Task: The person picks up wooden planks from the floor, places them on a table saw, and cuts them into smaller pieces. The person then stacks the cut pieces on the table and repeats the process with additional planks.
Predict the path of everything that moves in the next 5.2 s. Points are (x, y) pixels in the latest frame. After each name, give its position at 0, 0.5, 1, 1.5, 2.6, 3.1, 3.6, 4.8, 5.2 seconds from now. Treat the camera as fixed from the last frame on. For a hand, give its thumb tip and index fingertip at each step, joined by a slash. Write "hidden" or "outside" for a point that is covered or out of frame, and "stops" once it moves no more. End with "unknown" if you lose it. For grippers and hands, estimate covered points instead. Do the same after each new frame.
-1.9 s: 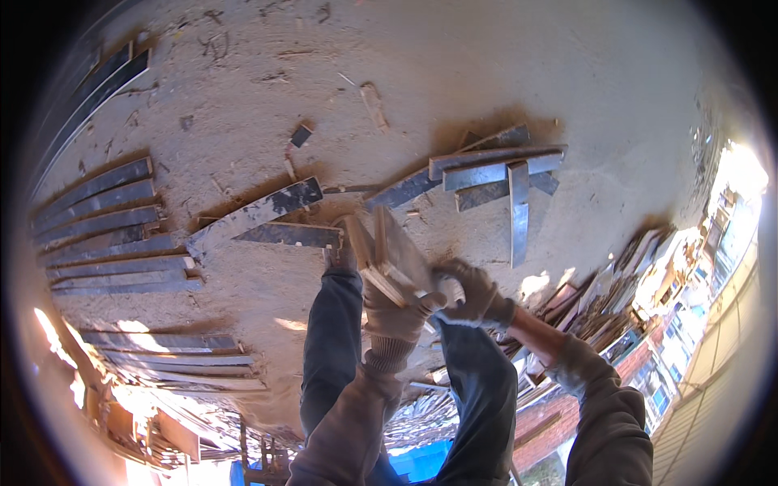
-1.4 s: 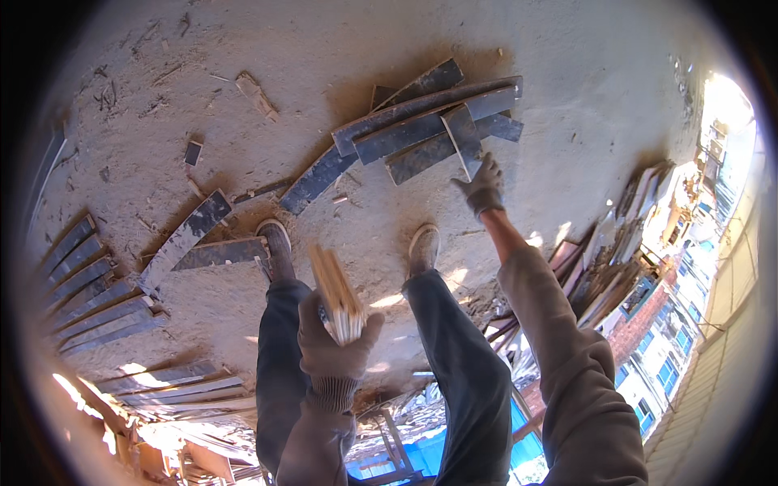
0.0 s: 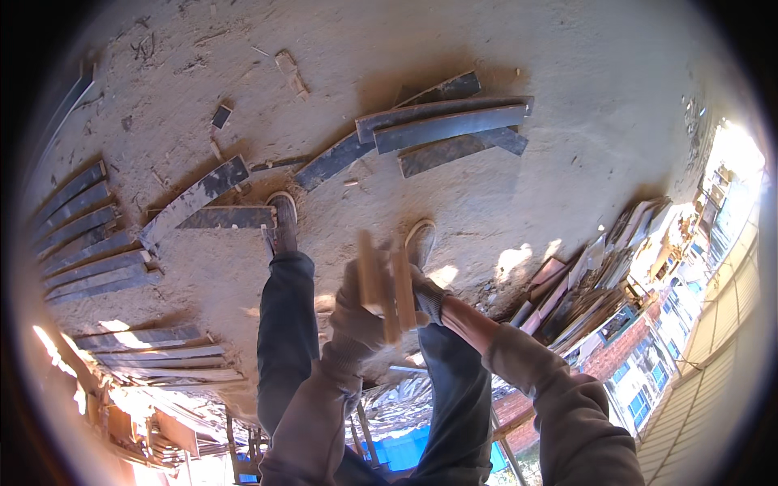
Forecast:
bundle of dark plywood planks: (379, 287) (299, 268) (331, 254) outside outside outside outside (301, 482) outside
dark plywood plank: (450, 126) (450, 127) (445, 196) hidden hidden hidden hidden hidden hidden
left hand: (424, 317)/(395, 260) (365, 281)/(315, 257) (382, 286)/(336, 243) unknown
right hand: (403, 262)/(389, 274) (429, 132)/(432, 95) (425, 240)/(433, 170) outside/(296, 472) outside outside outside (299, 479)/(305, 475) outside

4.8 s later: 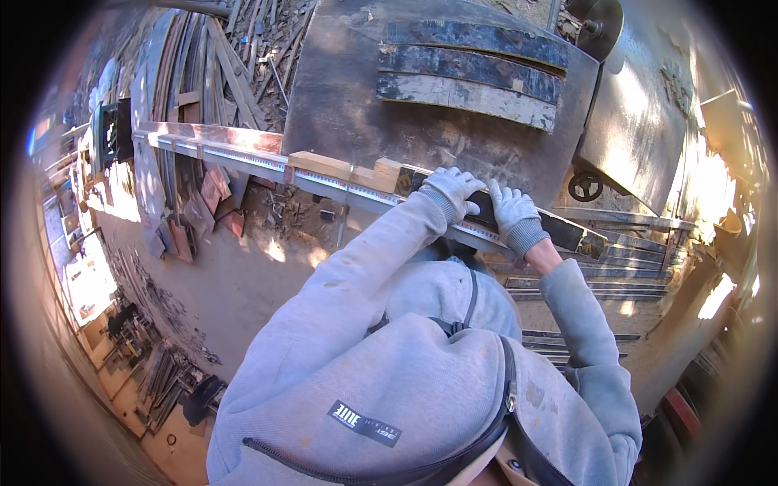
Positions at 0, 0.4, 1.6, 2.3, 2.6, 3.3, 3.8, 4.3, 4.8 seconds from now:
bundle of dark plywood planks: (496, 213) (505, 215) (501, 215) (533, 202) (554, 211) (578, 185) (585, 184) (578, 175) (565, 189)
sliding saw table with ruler fence: (438, 122) (438, 122) (438, 122) (459, 108) (482, 87) (501, 58) (500, 53) (505, 44) (506, 51)
left hand: (475, 212)/(480, 186) (450, 206)/(462, 185) (472, 220)/(478, 194) (478, 188)/(477, 171) (494, 174)/(494, 160) (530, 140)/(518, 130) (540, 136)/(522, 127) (546, 130)/(527, 120) (548, 146)/(527, 138)
right hand: (500, 207)/(496, 181) (487, 216)/(493, 179) (530, 239)/(553, 206) (499, 249)/(517, 209) (513, 220)/(524, 193) (542, 189)/(552, 164) (553, 190)/(563, 164) (555, 179)/(563, 157) (553, 203)/(568, 178)

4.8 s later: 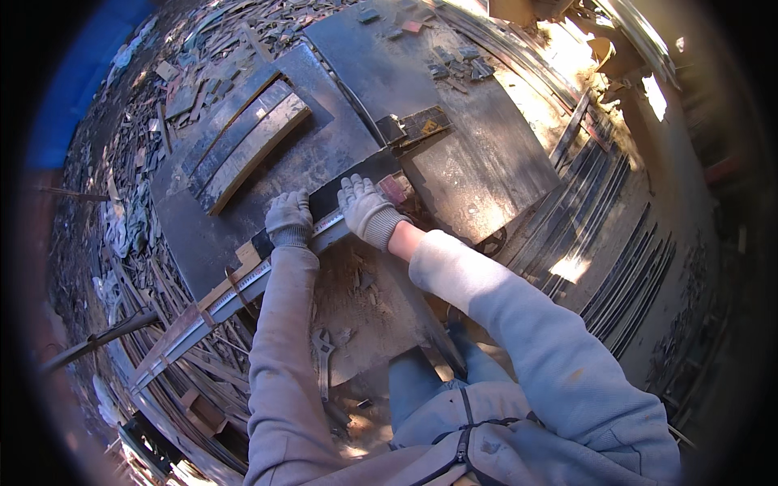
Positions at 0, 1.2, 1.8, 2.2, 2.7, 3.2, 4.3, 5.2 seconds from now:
bundle of dark plywood planks: (331, 197) (386, 350) (351, 334) stops
sliding saw table with ruler fence: (267, 168) (347, 308) stops
black plywood offcut with yellow lettering: (421, 126) (421, 126) (402, 115) (457, 172) (437, 289) (460, 294) (597, 352) (596, 330)
small black plywood offcut: (390, 129) (390, 129) (390, 129) (390, 129) (387, 131) (510, 234) (633, 360) (622, 371)
left hand: (304, 190)/(299, 200) (395, 347)/(383, 330) (366, 337)/(356, 310) (424, 338)/(385, 314) (409, 297)/(396, 285) (401, 276)/(410, 274) (564, 333)/(562, 304) (564, 309)/(560, 297)
right hand: (351, 213)/(344, 188) (429, 303)/(436, 286) (430, 119)/(416, 97) (480, 164)/(475, 160) (401, 136)/(390, 103) (508, 222)/(494, 216) (589, 327)/(580, 312) (590, 329)/(580, 324)

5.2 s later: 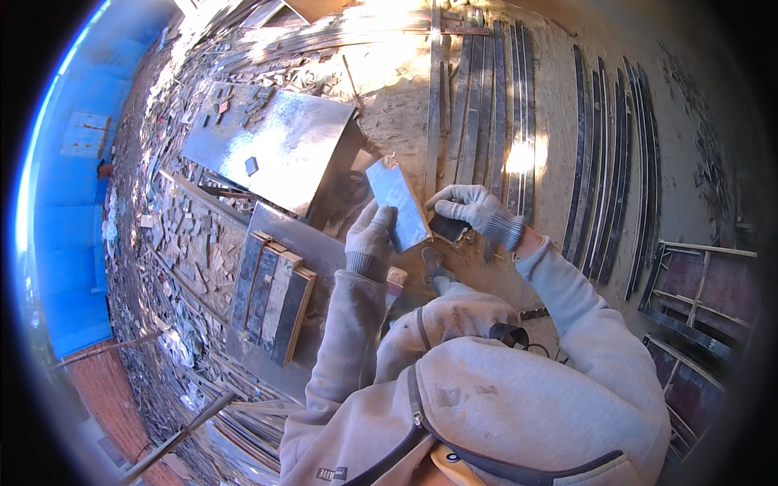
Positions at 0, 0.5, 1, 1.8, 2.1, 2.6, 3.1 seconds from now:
small black plywood offcut: (449, 226) (559, 221) (523, 256) hidden hidden hidden hidden
left hand: (382, 206)/(388, 197) (361, 243)/(361, 240) (380, 238)/(378, 231) (480, 320)/(478, 312) (497, 353)/(495, 346) (518, 419)/(517, 414) (545, 410)/(547, 406)
right hand: (437, 203)/(429, 206) (542, 206)/(540, 215) (515, 239)/(513, 236) (473, 422)/(477, 423) (463, 457)/(468, 460) (533, 429)/(522, 429) (550, 399)/(538, 398)

